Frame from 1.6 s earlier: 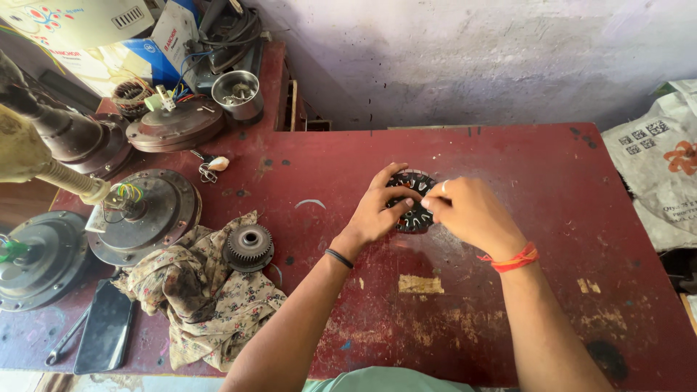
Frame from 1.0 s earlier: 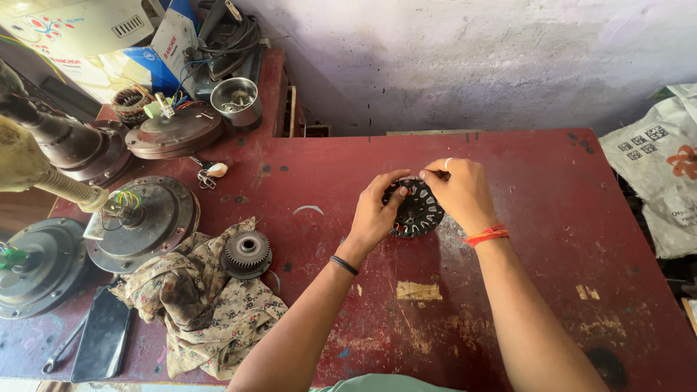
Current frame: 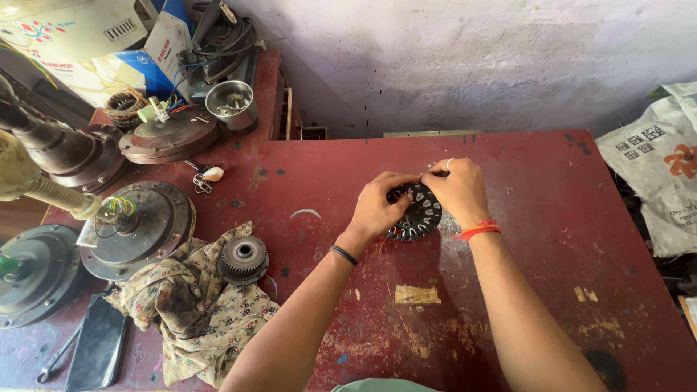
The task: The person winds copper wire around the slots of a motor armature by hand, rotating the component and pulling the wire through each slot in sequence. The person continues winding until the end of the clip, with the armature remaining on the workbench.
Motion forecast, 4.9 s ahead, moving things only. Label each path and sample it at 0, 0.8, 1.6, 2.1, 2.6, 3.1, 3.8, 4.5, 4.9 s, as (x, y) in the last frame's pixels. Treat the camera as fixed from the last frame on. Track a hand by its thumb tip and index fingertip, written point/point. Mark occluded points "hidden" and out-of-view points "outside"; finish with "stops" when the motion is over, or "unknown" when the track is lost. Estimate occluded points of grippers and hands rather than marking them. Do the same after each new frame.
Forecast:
thin copper wire: hidden hidden hidden hidden (409, 216) (406, 221) (404, 233) stops
left hand: (408, 197)/(417, 177) (400, 188)/(407, 186) (400, 192)/(403, 199) (396, 186)/(399, 199) (400, 193)/(406, 196) (400, 195)/(406, 194) (406, 201)/(405, 191) stops
right hand: (426, 176)/(429, 170) (424, 204)/(425, 199) (426, 193)/(425, 200) (418, 203)/(418, 206) (410, 228)/(409, 233) (407, 235)/(410, 241) (394, 257)/(400, 260) (396, 261)/(400, 264) (400, 260)/(402, 262)

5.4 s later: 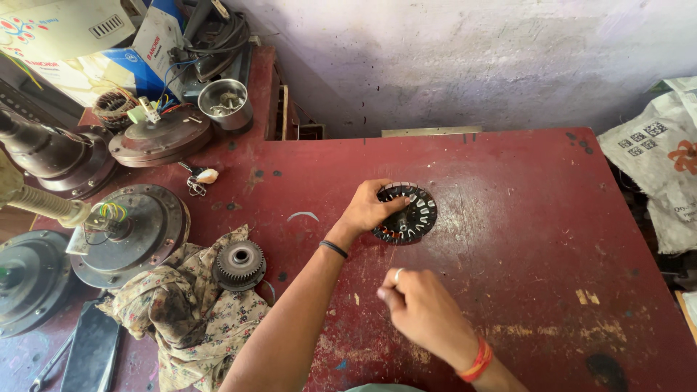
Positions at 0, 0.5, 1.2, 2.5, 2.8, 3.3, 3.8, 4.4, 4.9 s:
thin copper wire: (394, 246) hidden hidden hidden hidden hidden hidden (398, 219) (397, 220)
left hand: (406, 201)/(401, 198) (405, 201)/(401, 199) (383, 208)/(402, 193) (397, 199)/(394, 172) (401, 199)/(396, 178) (375, 181)/(391, 184) (384, 192)/(393, 190) (388, 193)/(395, 189) (396, 197)/(395, 179)
right hand: (382, 290)/(384, 296) (339, 380)/(349, 381) (372, 246)/(370, 240) (407, 175)/(412, 172) (415, 185)/(417, 180) (405, 205)/(407, 198) (406, 206)/(403, 202) (405, 237)/(403, 234) (402, 237)/(402, 232)

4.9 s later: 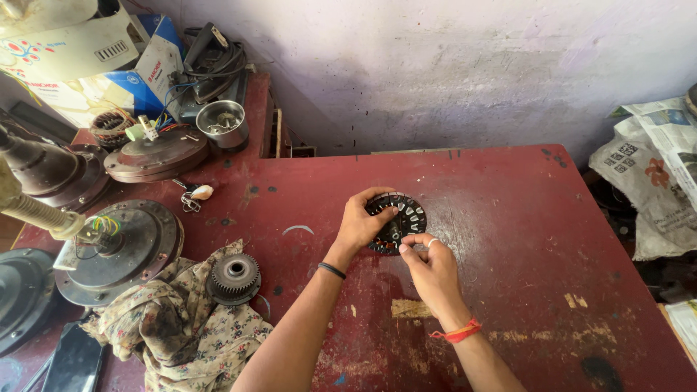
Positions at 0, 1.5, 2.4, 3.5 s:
right hand: (403, 248)/(402, 244) (403, 254)/(401, 255) (362, 354)/(364, 358) (404, 219)/(410, 227)

